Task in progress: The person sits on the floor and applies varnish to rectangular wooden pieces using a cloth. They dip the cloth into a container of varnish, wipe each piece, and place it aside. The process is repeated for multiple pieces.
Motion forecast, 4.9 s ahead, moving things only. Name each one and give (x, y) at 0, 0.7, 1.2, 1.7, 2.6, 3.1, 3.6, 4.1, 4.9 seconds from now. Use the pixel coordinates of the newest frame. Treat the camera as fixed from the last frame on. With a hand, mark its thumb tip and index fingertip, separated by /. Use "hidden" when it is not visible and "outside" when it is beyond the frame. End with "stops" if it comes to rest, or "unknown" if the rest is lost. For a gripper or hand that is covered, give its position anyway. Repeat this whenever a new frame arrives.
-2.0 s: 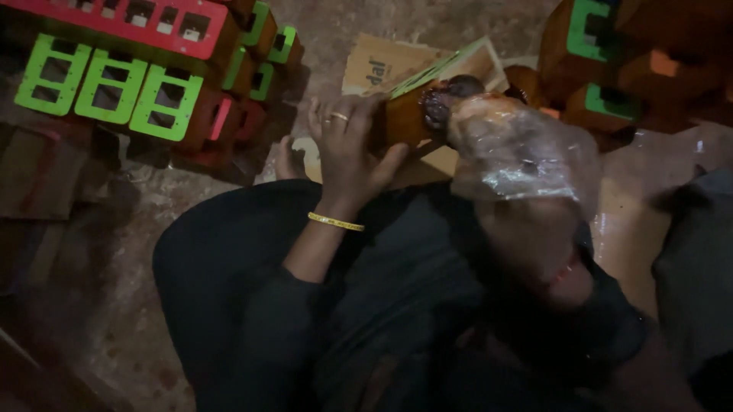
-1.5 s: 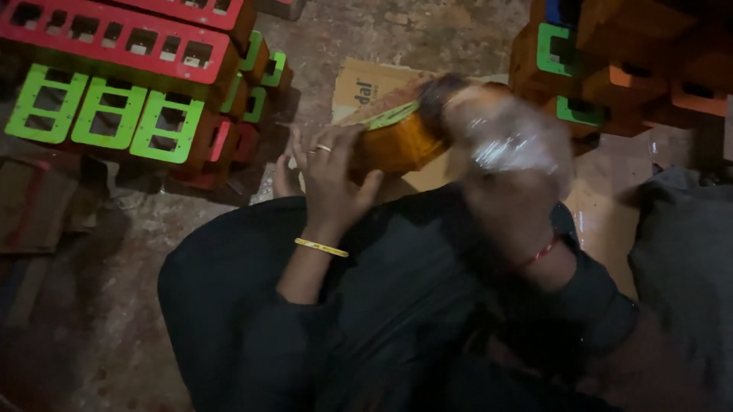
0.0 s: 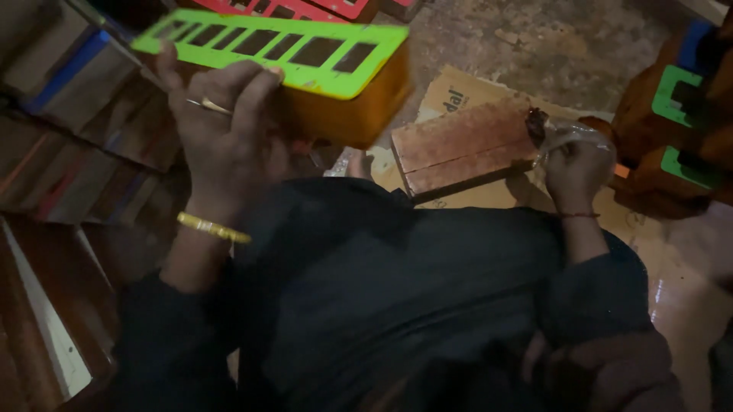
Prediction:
wooden switch box with green faceplate: (286, 71) (247, 75) stops
long wooden box: hidden hidden hidden hidden (517, 44) (454, 135) (453, 140) (457, 132) (450, 147)
dark varnish-soaked cloth: (536, 126) (521, 132) (579, 155) (501, 175) (590, 127) (430, 134) (417, 131) (545, 113) (545, 117)
left hand: (267, 113)/(269, 81) (385, 75)/(362, 58) (435, 42)/(430, 27) unknown
right hand: (554, 131)/(552, 136) (551, 149)/(544, 142) (598, 175)/(599, 161) (520, 204)/(518, 186) (610, 138)/(610, 137) (470, 170)/(468, 150) (453, 162)/(445, 144) (566, 126)/(562, 124) (548, 130)/(552, 130)

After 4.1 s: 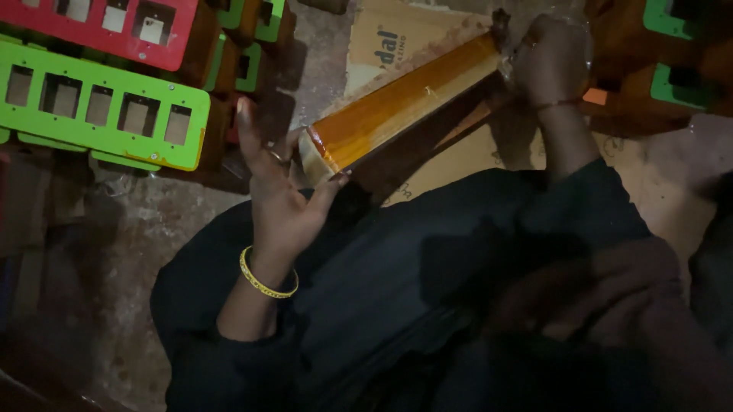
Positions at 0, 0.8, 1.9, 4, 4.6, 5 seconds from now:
long wooden box: (403, 105) (396, 106) outside outside (400, 98) (370, 126)
dark varnish-soaked cloth: (500, 29) (502, 38) (591, 7) (523, 66) (326, 135) (376, 113)
left hand: (343, 176)/(239, 109) (305, 171)/(254, 98) (434, 42)/outside (416, 4)/outside (342, 176)/(289, 156) (344, 180)/(283, 170)
right hand: (527, 42)/(522, 40) (508, 55)/(513, 54) (627, 39)/(619, 36) (541, 82)/(546, 67) (385, 183)/(375, 167) (410, 164)/(403, 132)

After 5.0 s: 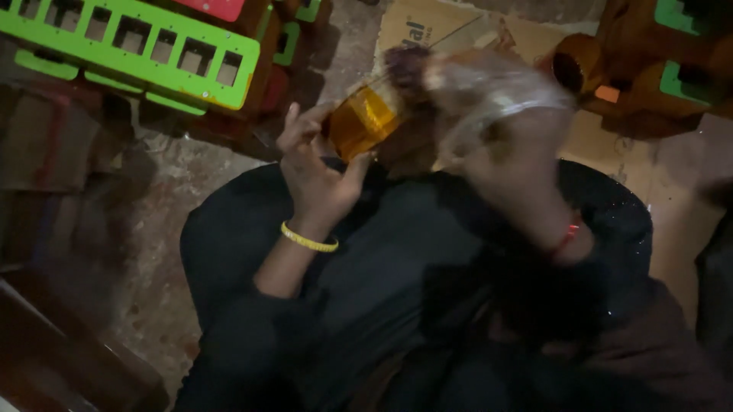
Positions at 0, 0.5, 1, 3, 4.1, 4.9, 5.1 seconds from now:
long wooden box: (395, 97) (390, 98) (389, 100) (422, 92) (422, 92) (433, 81) (448, 63)
dark varnish-soaked cloth: (407, 69) (457, 40) (452, 27) hidden hidden hidden hidden
left hand: (367, 145)/(315, 123) (345, 158)/(285, 133) (350, 153)/(291, 122) (347, 144)/(323, 107) (328, 101)/(318, 66) (405, 61)/(388, 31) (466, 66)/(446, 11)
right hand: (433, 120)/(429, 88) (475, 76)/(476, 69) (473, 71)/(481, 54) (593, 30)/(600, 14) (575, 57)/(573, 59) (587, 44)/(587, 47) (561, 47)/(568, 40)

